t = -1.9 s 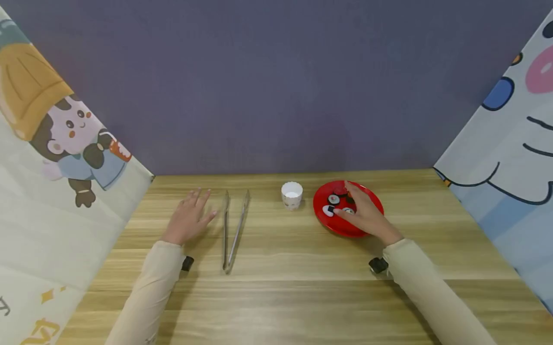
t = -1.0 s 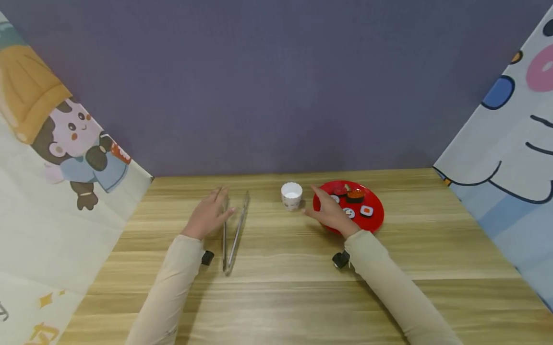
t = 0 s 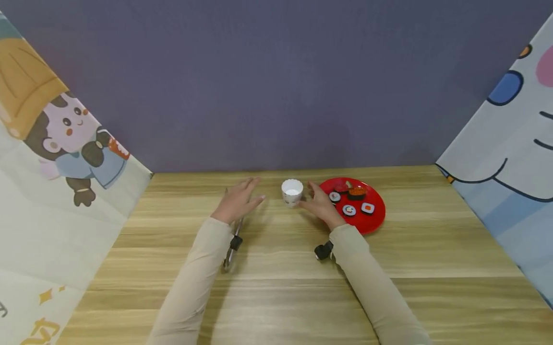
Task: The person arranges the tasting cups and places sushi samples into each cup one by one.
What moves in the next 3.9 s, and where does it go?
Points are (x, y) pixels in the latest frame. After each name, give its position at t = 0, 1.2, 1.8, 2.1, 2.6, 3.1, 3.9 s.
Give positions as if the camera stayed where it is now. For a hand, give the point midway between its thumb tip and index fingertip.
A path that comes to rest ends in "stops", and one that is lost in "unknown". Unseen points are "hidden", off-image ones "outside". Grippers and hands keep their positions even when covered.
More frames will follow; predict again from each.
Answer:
white paper tasting cup: (292, 190) (292, 190) (292, 190) (295, 188) (295, 188) (296, 187) (289, 174)
left hand: (264, 187) (286, 186) (297, 194) (299, 194) (298, 196) (297, 195) (293, 180)
right hand: (305, 192) (294, 192) stops

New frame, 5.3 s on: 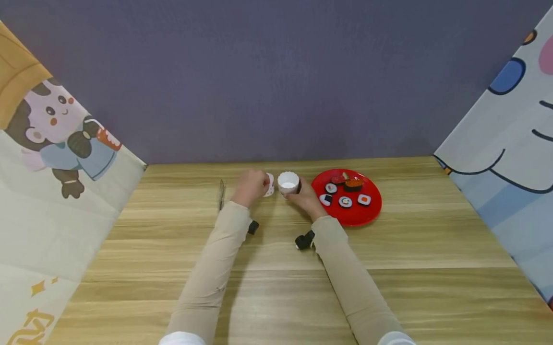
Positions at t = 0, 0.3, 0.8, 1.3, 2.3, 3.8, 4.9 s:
white paper tasting cup: (289, 182) (289, 182) (289, 182) (289, 182) (290, 181) (285, 171) (265, 200)
left hand: (270, 185) (271, 189) (273, 192) (278, 186) (291, 190) (285, 179) (269, 205)

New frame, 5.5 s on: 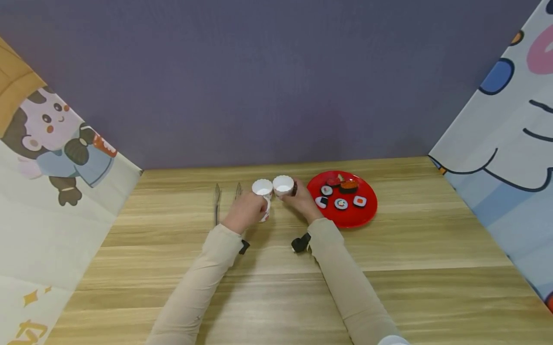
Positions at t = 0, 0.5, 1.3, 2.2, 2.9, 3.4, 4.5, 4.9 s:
white paper tasting cup: (283, 185) (283, 185) (283, 185) (285, 184) (285, 183) (285, 180) (282, 194) (282, 206)
left hand: (264, 215) (266, 214) (283, 195) (285, 193) (286, 191) (286, 186) (282, 203) (281, 212)

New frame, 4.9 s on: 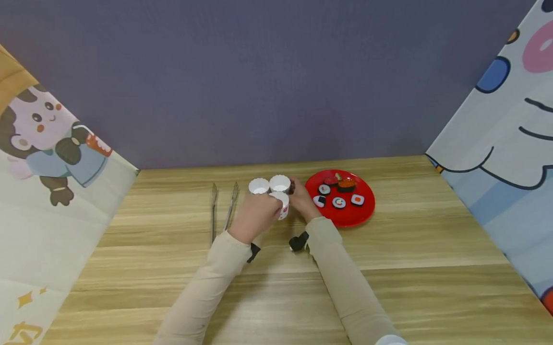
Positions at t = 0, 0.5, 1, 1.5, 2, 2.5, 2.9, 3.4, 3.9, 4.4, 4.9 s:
white paper tasting cup: (279, 205) (282, 217) stops
left hand: (278, 211) (281, 222) (281, 222) (283, 218) (279, 193) (281, 191) (281, 192) (281, 189) (282, 189) (280, 184) (268, 193)

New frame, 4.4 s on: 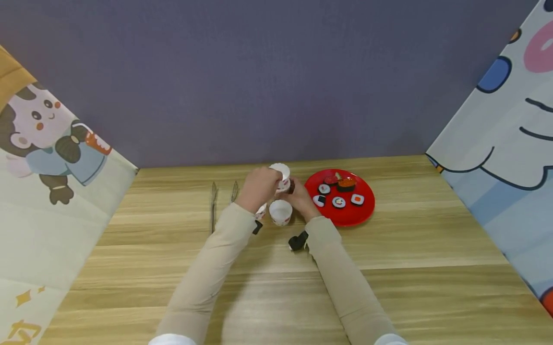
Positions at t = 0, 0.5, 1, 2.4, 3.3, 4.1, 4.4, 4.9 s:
white paper tasting cup: (280, 175) (270, 185) (262, 204) (251, 225) (252, 230) stops
left hand: (280, 184) (268, 192) (260, 211) (260, 225) (263, 215) (276, 191) (277, 192) (282, 195)

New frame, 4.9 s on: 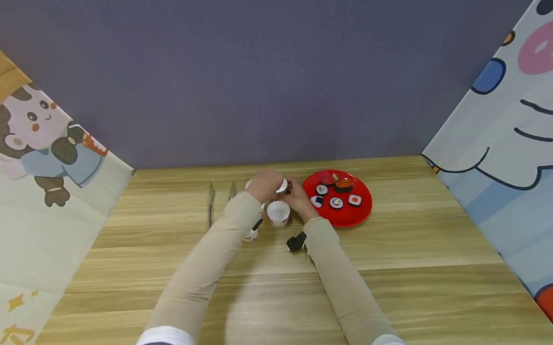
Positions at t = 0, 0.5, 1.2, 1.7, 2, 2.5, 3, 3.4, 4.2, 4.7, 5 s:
white paper tasting cup: (278, 185) (279, 185) (278, 185) (278, 184) (278, 184) (277, 182) (275, 178) (273, 177) (273, 200) (275, 223) (275, 230)
left hand: (280, 196) (281, 196) (281, 195) (280, 195) (279, 194) (278, 191) (272, 182) (268, 183) (263, 206) (265, 226) (267, 236)

